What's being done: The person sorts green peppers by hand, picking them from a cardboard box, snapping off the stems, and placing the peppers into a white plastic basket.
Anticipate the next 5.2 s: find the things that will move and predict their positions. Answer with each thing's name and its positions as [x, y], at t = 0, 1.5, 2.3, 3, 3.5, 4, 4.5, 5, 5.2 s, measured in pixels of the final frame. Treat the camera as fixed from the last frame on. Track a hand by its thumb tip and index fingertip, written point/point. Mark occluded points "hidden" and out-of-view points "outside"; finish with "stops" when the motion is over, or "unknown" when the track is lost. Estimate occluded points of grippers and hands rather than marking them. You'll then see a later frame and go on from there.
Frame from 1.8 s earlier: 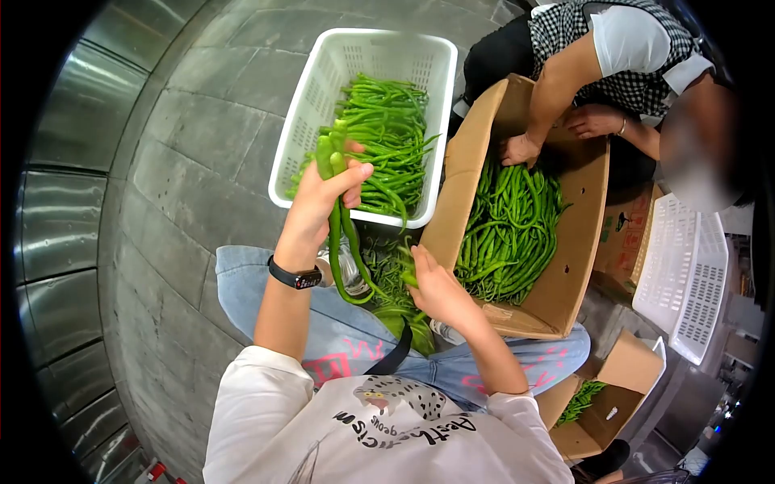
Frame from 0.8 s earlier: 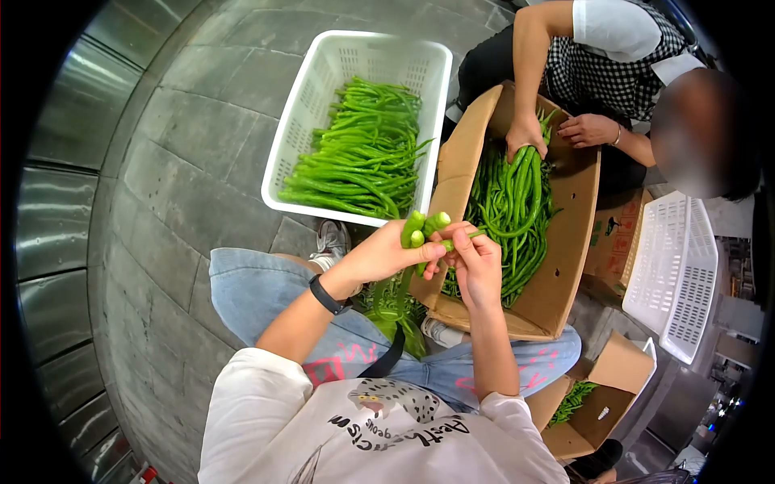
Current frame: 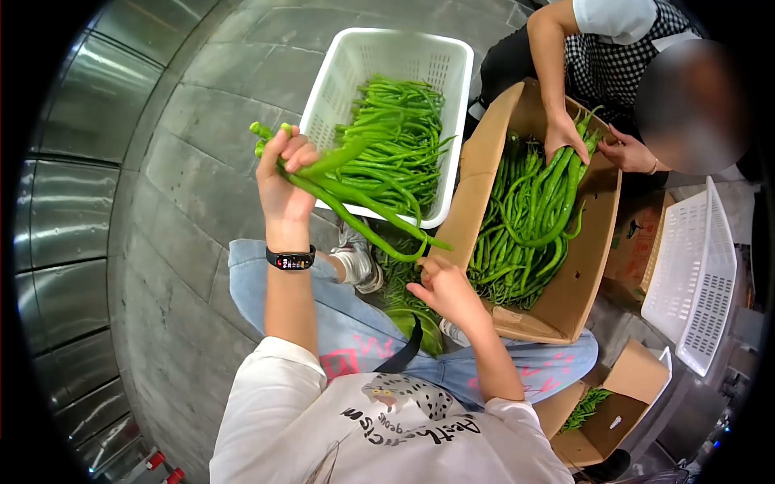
bunch of green peppers: [339, 188] [368, 177] hidden hidden hidden hidden hidden hidden hidden
bunch of green peppers: hidden hidden hidden hidden hidden hidden [511, 267] [565, 301] [570, 295]
left hand: [277, 135]/[292, 130] [342, 150]/[342, 149] [237, 142]/[237, 125] [344, 370]/[347, 371] [202, 308]/[199, 301] [459, 202]/[475, 199] [442, 192]/[454, 189] [479, 258]/[488, 254] [516, 300]/[525, 270]
right hand: [412, 286]/[421, 268] [493, 303]/[495, 290] [510, 298]/[509, 289] [511, 292]/[511, 282] [501, 255]/[497, 245] [483, 256]/[472, 251] [518, 263]/[507, 253] [560, 282]/[568, 271] [556, 276]/[574, 268]

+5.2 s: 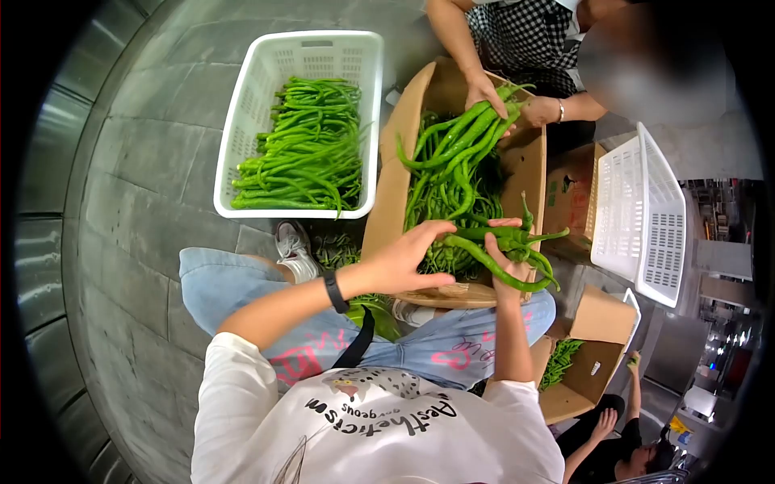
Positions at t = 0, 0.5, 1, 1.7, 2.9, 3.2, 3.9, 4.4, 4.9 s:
bunch of green peppers: [506, 250] [461, 229] [395, 195] [349, 202] [363, 212] [357, 210] [348, 199] [332, 203] [330, 201]
left hand: [451, 265]/[454, 234] [277, 135]/[310, 132] [347, 161]/[366, 138] [377, 218]/[376, 177] [379, 236]/[376, 198] [380, 234]/[378, 191] [371, 212]/[359, 177] [353, 203]/[345, 163] [352, 205]/[348, 169]
right hand: [488, 235]/[505, 225] [452, 240]/[472, 216] [384, 191]/[376, 174] [384, 173]/[384, 173] [409, 182]/[399, 178] [445, 170]/[441, 199] [416, 181]/[400, 195] [420, 186]/[419, 183] [433, 187]/[419, 201]

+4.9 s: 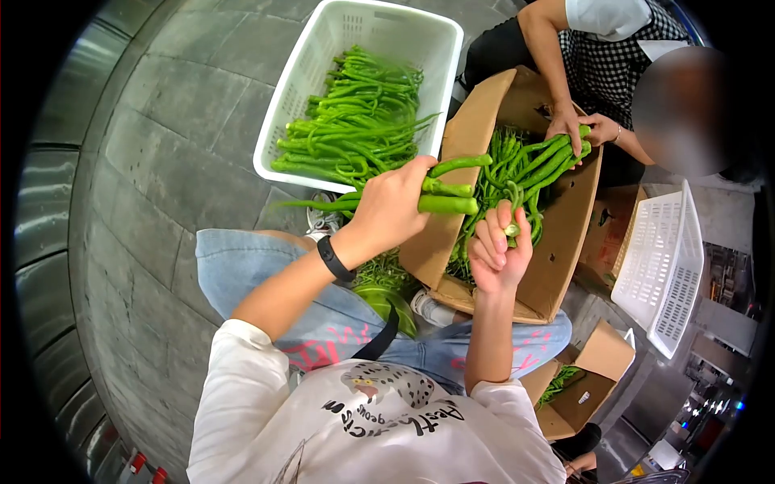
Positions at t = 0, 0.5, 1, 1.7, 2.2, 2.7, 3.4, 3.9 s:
bunch of green peppers: [406, 194] [398, 206] [409, 220] [279, 140] [321, 144] [363, 182] [317, 122] [341, 156]
single long green pepper: hidden hidden hidden hidden hidden hidden [468, 178] [432, 254]
left hand: [428, 203]/[435, 165] [419, 206]/[438, 179] [424, 227]/[455, 198] [228, 104]/[246, 67] [311, 90]/[315, 94] [362, 113]/[379, 124] [276, 79]/[278, 86] [315, 131]/[292, 147]
right hand: [521, 208]/[507, 220] [479, 223]/[494, 221] [524, 209]/[502, 213] [378, 282]/[386, 255] [397, 218]/[407, 200] [363, 170]/[382, 152] [511, 179]/[501, 162] [447, 257]/[448, 241]

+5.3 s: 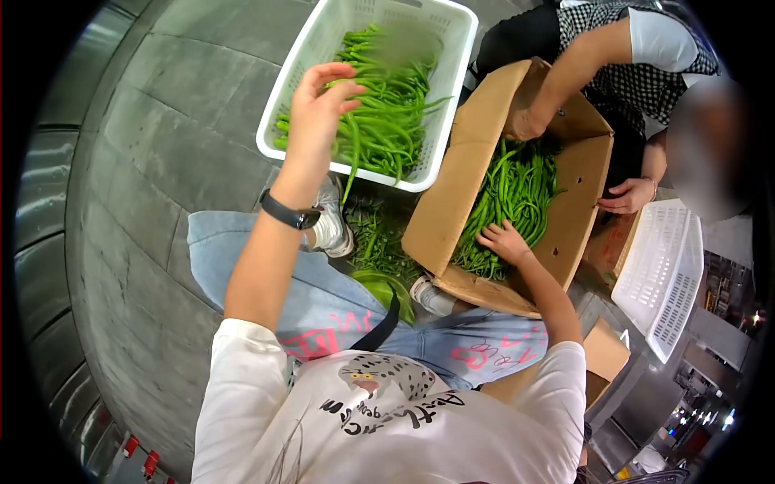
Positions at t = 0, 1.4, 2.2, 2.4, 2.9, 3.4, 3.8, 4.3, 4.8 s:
bunch of green peppers: hidden [428, 193] [435, 222] [437, 213] [421, 215] [416, 215] [434, 215] [317, 136] [313, 141]
left hand: [351, 79]/[349, 67] [460, 208]/[468, 156] [451, 256]/[459, 244] [462, 234]/[484, 202] [454, 231]/[471, 209] [438, 237]/[461, 228] [466, 230]/[481, 211] [247, 60]/[267, 48] [254, 64]/[286, 47]
right hand: [491, 243]/[482, 236] [476, 157]/[496, 141] [501, 177]/[481, 170] [503, 168]/[501, 179] [503, 170]/[477, 186] [512, 181]/[480, 179] [523, 154]/[516, 188] [481, 226]/[478, 218] [449, 199]/[445, 189]

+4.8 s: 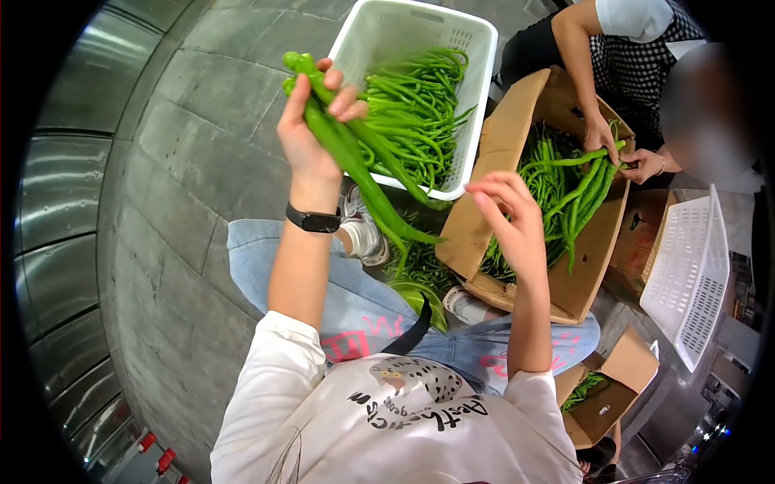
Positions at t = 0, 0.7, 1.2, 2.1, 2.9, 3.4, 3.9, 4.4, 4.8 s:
bunch of green peppers: [351, 148] [365, 157] [394, 146] [402, 164] [350, 138] [372, 184] [374, 141] [387, 137] hidden
left hand: [296, 79]/[324, 65] [331, 80]/[367, 69] [352, 86]/[383, 90] [424, 121]/[415, 122] [306, 97]/[308, 102] [352, 139]/[348, 142] [326, 106]/[321, 113] [377, 90]/[361, 59] [408, 104]/[409, 83]
right hand: [475, 200]/[472, 192] [411, 208]/[418, 207] [435, 190]/[454, 186] [435, 219]/[436, 200] [421, 268]/[415, 250] [476, 268]/[477, 251] [555, 256]/[553, 250] [525, 251]/[516, 230] [512, 245]/[507, 240]

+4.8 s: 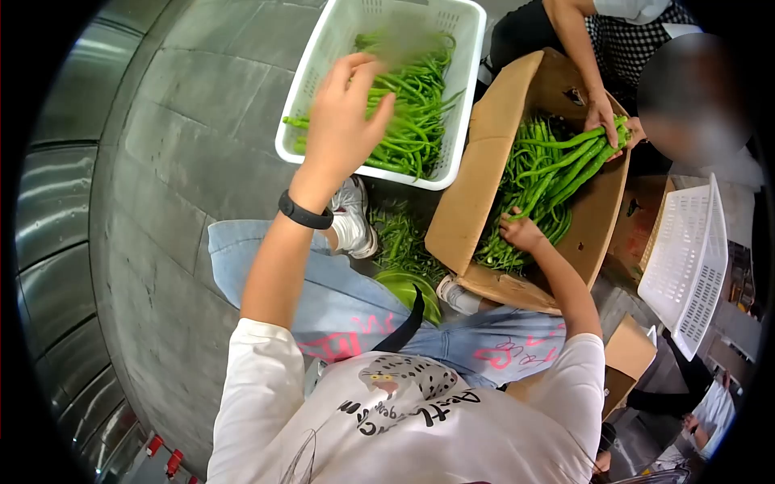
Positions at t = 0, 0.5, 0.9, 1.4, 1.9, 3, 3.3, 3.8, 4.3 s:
bunch of green peppers: hidden [569, 243] [612, 230] [436, 236] [437, 202] [446, 235] [460, 241] [471, 250] [479, 274]
left hand: [385, 92]/[384, 68] [410, 112]/[416, 96] [451, 185]/[454, 167] [474, 186]/[499, 185] [453, 151]/[456, 157] [479, 257]/[486, 234] [487, 271]/[501, 240] [490, 278]/[503, 256] [490, 306]/[504, 289]
right hand: [505, 232]/[500, 227] [553, 262]/[548, 256] [597, 245]/[608, 228] [447, 202]/[409, 216] [478, 164]/[495, 162] [526, 198]/[513, 210] [502, 227]/[497, 213] [553, 223]/[540, 224] [518, 239]/[506, 246]

